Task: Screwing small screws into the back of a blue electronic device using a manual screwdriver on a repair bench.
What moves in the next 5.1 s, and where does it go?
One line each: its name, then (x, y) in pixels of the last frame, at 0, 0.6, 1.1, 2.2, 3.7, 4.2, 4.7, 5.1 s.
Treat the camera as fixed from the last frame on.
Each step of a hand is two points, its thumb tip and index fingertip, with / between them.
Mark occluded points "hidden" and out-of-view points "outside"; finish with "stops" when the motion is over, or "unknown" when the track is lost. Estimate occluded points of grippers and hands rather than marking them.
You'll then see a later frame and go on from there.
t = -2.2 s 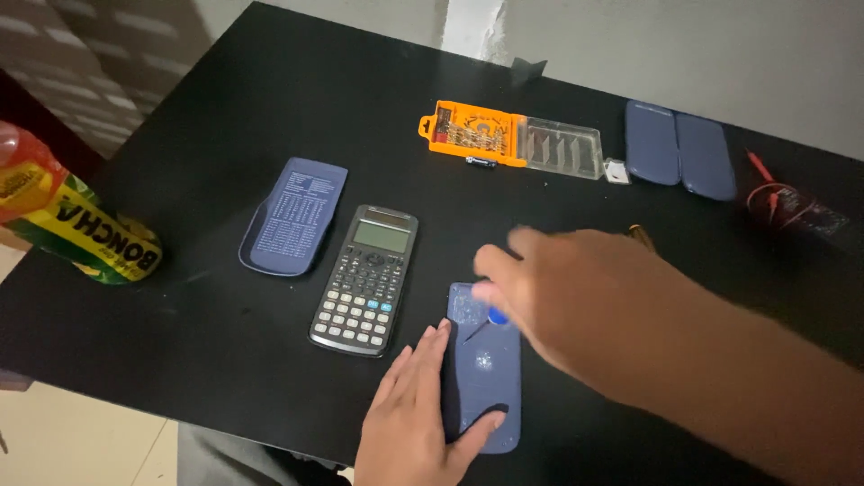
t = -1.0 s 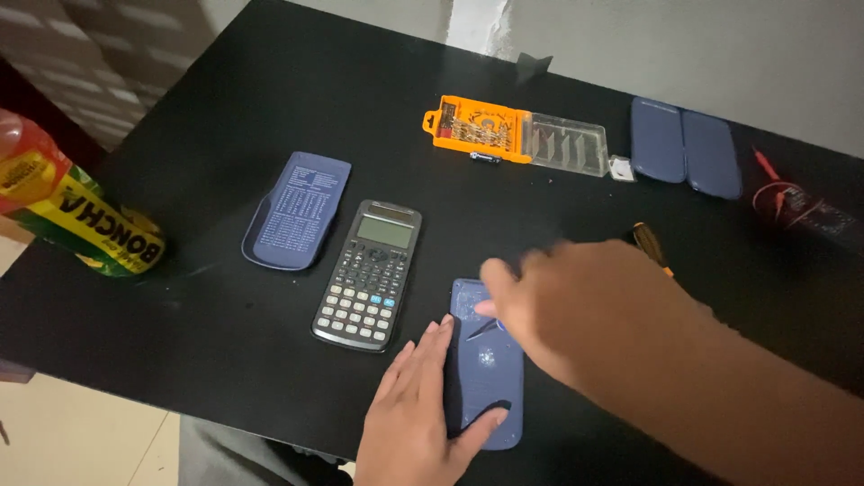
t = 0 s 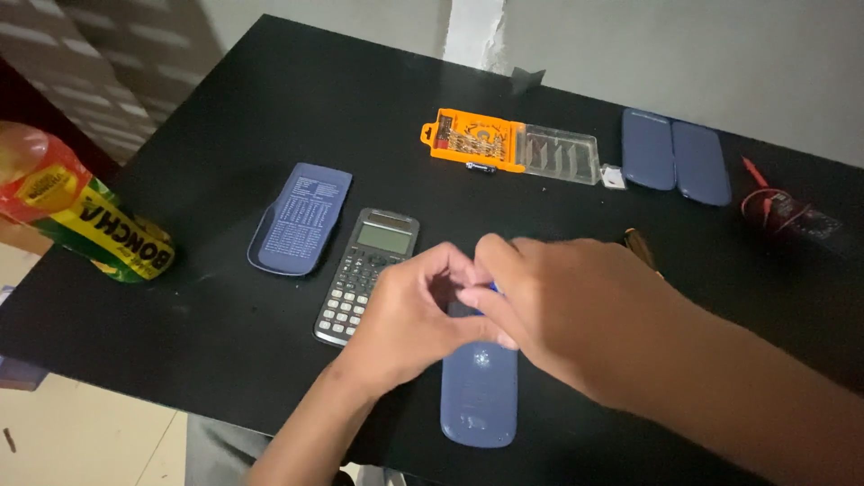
blue and grey screwdriver: (491, 289) (488, 315) (488, 323) (623, 309) (634, 274) (631, 316) (653, 389) (589, 430)
blue-backed calculator with screw holes: (481, 363) (484, 361) (483, 361) (481, 365) (490, 367) (485, 372) (479, 354) (479, 345)
left hand: (513, 337)/(485, 297) (491, 349)/(507, 282) (486, 327)/(495, 270) (435, 338)/(442, 339) (530, 344)/(505, 279) (524, 336)/(503, 297) (516, 296)/(502, 283) (518, 275)/(499, 269)
right hand: (473, 310)/(514, 299) (561, 313)/(479, 311) (532, 332)/(440, 306) (636, 323)/(650, 290) (643, 289)/(656, 234) (656, 314)/(674, 282) (680, 382)/(694, 351) (627, 476)/(624, 386)

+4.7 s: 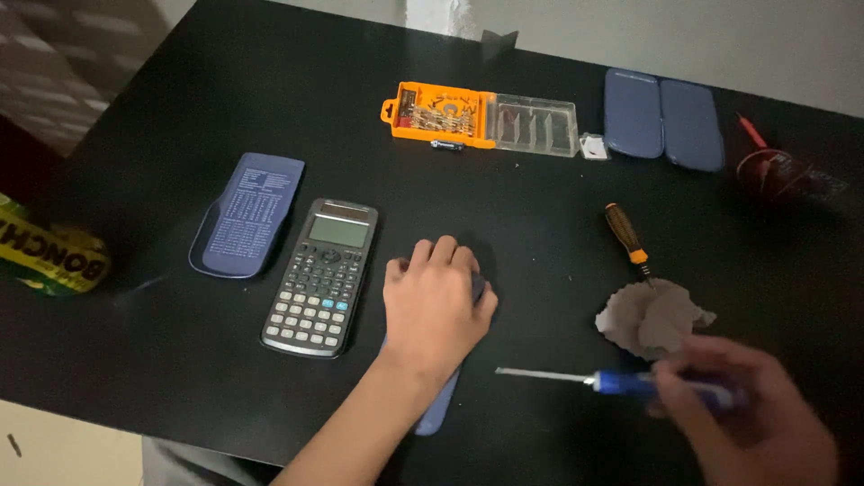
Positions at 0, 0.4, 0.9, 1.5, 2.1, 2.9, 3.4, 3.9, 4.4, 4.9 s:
blue and grey screwdriver: (629, 383) (566, 425) (567, 420) (505, 431) (456, 422) (488, 374) (483, 389) (477, 402) (481, 403) (497, 403)
blue-backed calculator with screw holes: (445, 350) (447, 339) (436, 340) (428, 340) (425, 339) (403, 351) (402, 350) (399, 353) (402, 352) (393, 350)
left hand: (484, 285)/(470, 271) (485, 262)/(466, 256) (449, 317)/(446, 283) (440, 436)/(436, 378) (427, 433)/(431, 380) (441, 448)/(486, 388) (470, 451)/(449, 435) (453, 456)/(476, 437) (450, 451)/(483, 383) (451, 478)/(477, 359)
right hand: (658, 375)/(675, 340) (607, 474)/(603, 377) (616, 459)/(598, 384) outside/(500, 399) (451, 483)/(452, 398) (499, 464)/(485, 416) (477, 427)/(484, 433) (476, 448)/(484, 403) (482, 436)/(492, 386) (492, 452)/(483, 347)

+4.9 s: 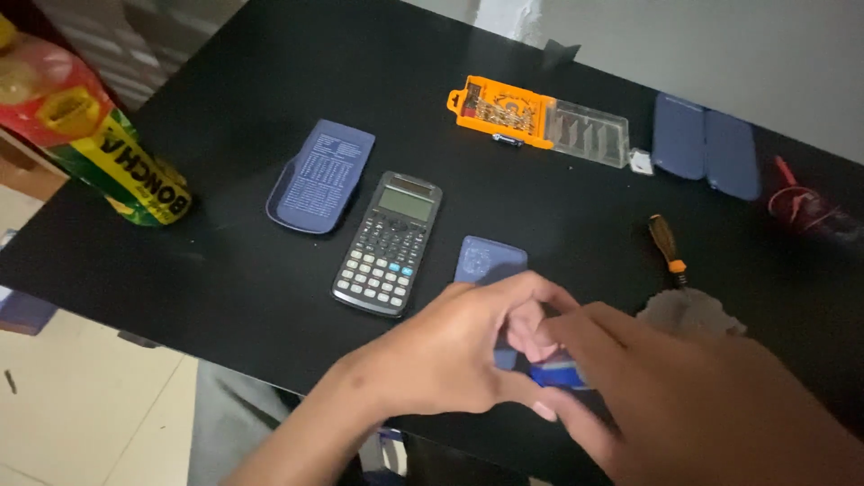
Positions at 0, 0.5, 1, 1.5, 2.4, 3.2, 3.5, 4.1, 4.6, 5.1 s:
blue and grey screwdriver: (559, 374) (589, 376) (638, 375) (737, 358) (564, 423) hidden hidden (489, 348) (505, 331) (520, 314)
blue-backed calculator with screw holes: (486, 308) (486, 311) (487, 313) (491, 314) (485, 314) (488, 312) (476, 296) (480, 285) (478, 288) (474, 290)
left hand: (556, 414)/(577, 320) (481, 407)/(501, 367) (523, 379)/(519, 377) (608, 308)/(601, 318) (480, 394)/(461, 334) (450, 375)/(461, 337) (447, 381)/(489, 351) (488, 353)/(507, 351) (505, 390)/(499, 316) (491, 384)/(496, 306)
right hand: (552, 416)/(547, 323) (594, 396)/(580, 372) (648, 398)/(628, 368) (770, 382)/(769, 352) (592, 458)/(568, 411) (418, 443)/(454, 432) (439, 413)/(454, 407) (466, 373)/(478, 325) (444, 432)/(494, 375) (481, 465)/(509, 345)

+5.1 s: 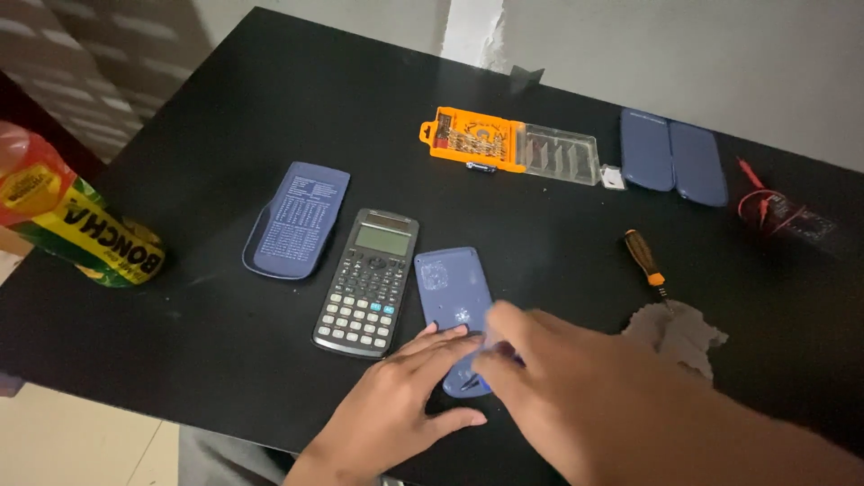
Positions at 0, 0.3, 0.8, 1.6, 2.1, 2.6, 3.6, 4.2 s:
blue and grey screwdriver: (502, 350) (499, 358) (494, 371) (493, 378) (516, 352) (528, 332) (643, 371) (645, 331)
crumpled grey cloth: (674, 337) (674, 337) (674, 337) (674, 337) (674, 337) (674, 337) (674, 337) (686, 315)
left hand: (481, 420)/(481, 339) (482, 419)/(481, 337) (482, 417)/(482, 338) (482, 415)/(481, 337) (482, 418)/(481, 341) (475, 409)/(481, 344) (454, 404)/(460, 392) (455, 403)/(450, 389)
right hand: outside/(494, 380) (491, 379)/(526, 359) (554, 399)/(485, 374) (507, 419)/(471, 390) (500, 361)/(497, 333) (553, 332)/(559, 283) (615, 358)/(622, 354) (622, 321)/(623, 317)

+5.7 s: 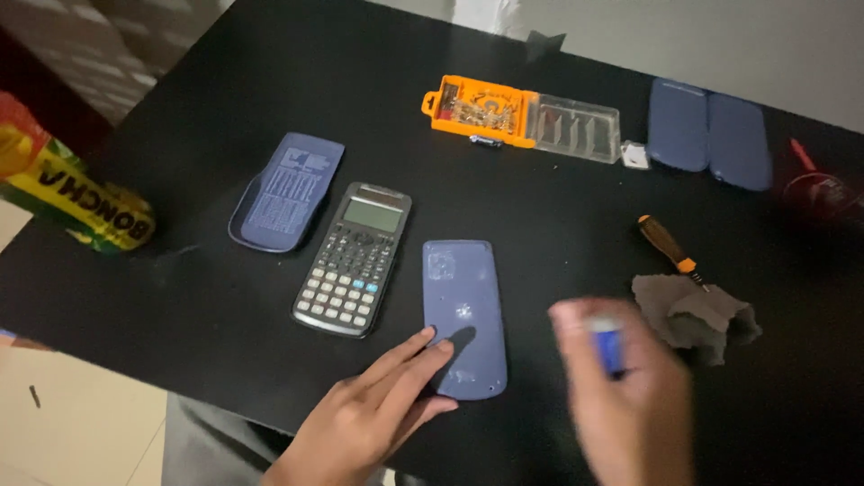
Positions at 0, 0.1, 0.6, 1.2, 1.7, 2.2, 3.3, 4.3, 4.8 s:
blue and grey screwdriver: (607, 348) (607, 344) (535, 340) (525, 351) (526, 353) (501, 360) (479, 338) (572, 169) (555, 166)
right hand: (538, 318)/(528, 306) (651, 293)/(588, 273) (591, 298)/(540, 321) (551, 331)/(528, 333) (550, 333)/(527, 335) (517, 349)/(499, 336) (511, 329)/(463, 296) (639, 114)/(605, 126) (601, 121)/(578, 124)

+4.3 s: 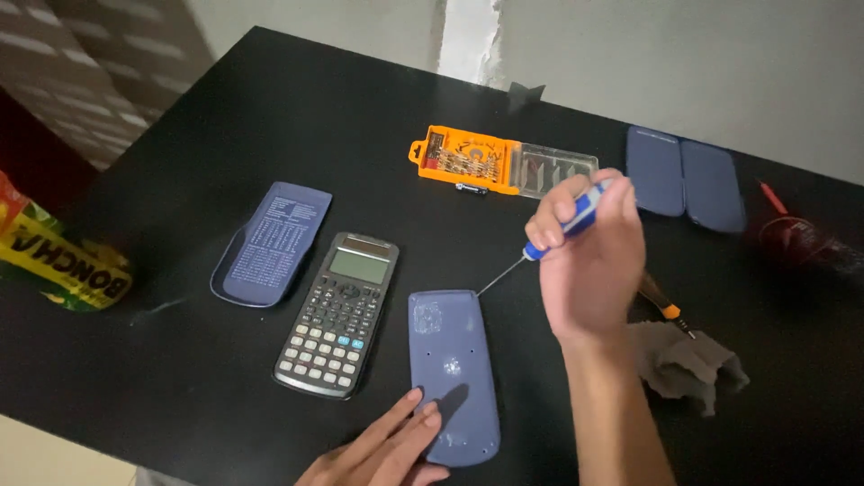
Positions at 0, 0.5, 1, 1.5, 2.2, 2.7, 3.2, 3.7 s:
blue and grey screwdriver: (556, 234) (540, 232) (530, 231) (536, 229) (537, 232) (534, 236) (545, 229) (544, 228)
left hand: (444, 475)/(440, 420) outside/(438, 423) (435, 476)/(412, 384) (427, 393)/(383, 337) (425, 401)/(394, 351) (422, 415)/(396, 365) stops
right hand: (618, 184)/(586, 193) (582, 194)/(560, 192) (565, 199)/(533, 181) (581, 197)/(549, 186) (594, 204)/(544, 195) (537, 225)/(537, 206) (553, 215)/(550, 213) (548, 216)/(543, 197)

